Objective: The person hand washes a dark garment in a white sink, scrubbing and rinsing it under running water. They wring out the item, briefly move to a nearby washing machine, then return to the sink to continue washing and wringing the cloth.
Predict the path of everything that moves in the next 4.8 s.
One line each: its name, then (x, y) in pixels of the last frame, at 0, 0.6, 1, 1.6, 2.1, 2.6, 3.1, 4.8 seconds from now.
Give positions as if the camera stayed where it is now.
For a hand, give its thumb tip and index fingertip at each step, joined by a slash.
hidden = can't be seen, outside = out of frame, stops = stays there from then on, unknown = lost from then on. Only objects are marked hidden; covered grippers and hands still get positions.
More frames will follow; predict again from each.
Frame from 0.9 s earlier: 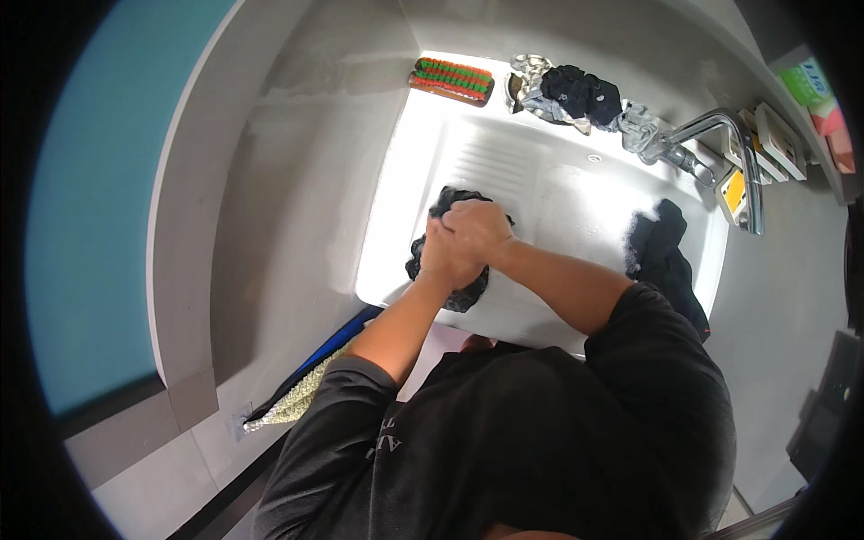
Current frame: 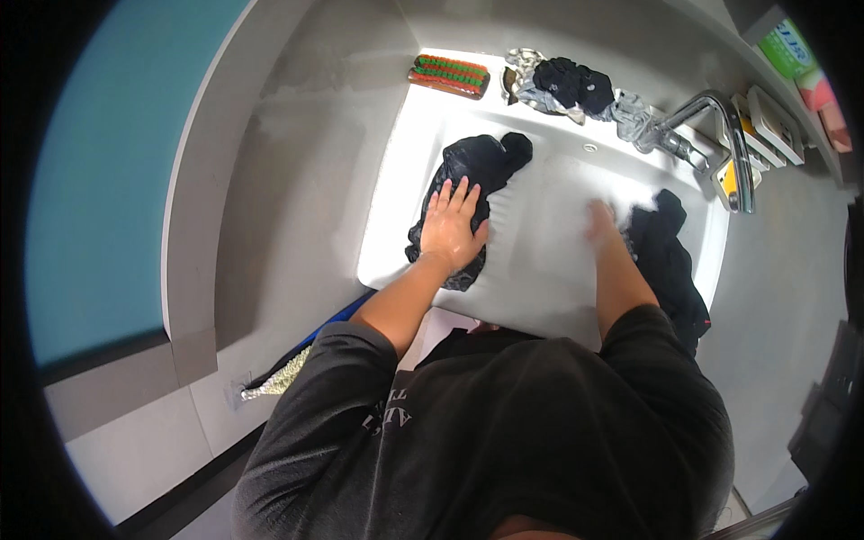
wet black garment: (466, 202) (465, 206) (449, 222) (461, 218) (463, 212) (452, 230) (452, 233) (472, 196)
left hand: (483, 223)/(475, 185) (478, 223)/(469, 195) (475, 221)/(457, 192) (483, 226)/(473, 190) (480, 238)/(468, 199) (484, 244)/(472, 204) (480, 243)/(468, 204) (485, 227)/(475, 187)
right hand: (580, 193)/(577, 196) (561, 184)/(552, 194) (451, 171)/(465, 165) (473, 166)/(485, 170) (481, 161)/(493, 149) (463, 169)/(476, 172) (468, 174)/(483, 182) (586, 198)/(588, 202)

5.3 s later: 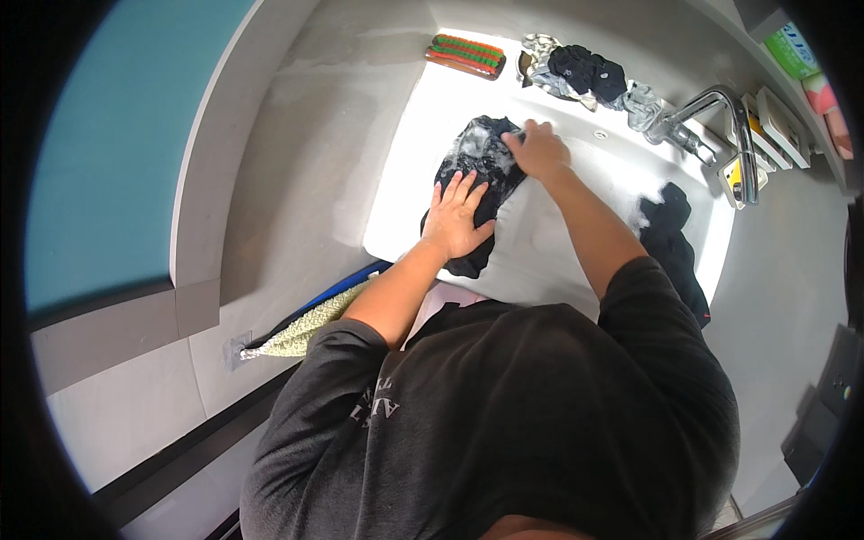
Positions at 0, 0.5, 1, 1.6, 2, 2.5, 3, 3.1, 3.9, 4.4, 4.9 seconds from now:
wet black garment: (475, 186) (473, 200) (481, 196) (461, 215) (463, 218) (464, 231) (465, 230) (469, 212) (488, 162) (490, 159) (498, 161)
left hand: (491, 222)/(479, 177) (496, 218)/(478, 172) (496, 212)/(478, 169) (486, 218)/(475, 180) (488, 214)/(478, 181) (480, 213)/(461, 164) (480, 210)/(463, 166) (487, 205)/(460, 159) (499, 191)/(480, 156) (488, 179)/(488, 152) (490, 194)/(494, 158)
right hand: (508, 139)/(525, 133) (482, 143)/(490, 144) (481, 132)/(491, 131) (466, 194)/(477, 195) (465, 189)/(472, 190) (465, 193)/(474, 191) (463, 169)/(473, 181) (472, 139)/(480, 151) (552, 155)/(532, 164) (547, 182)/(532, 189) (579, 196)/(573, 199)

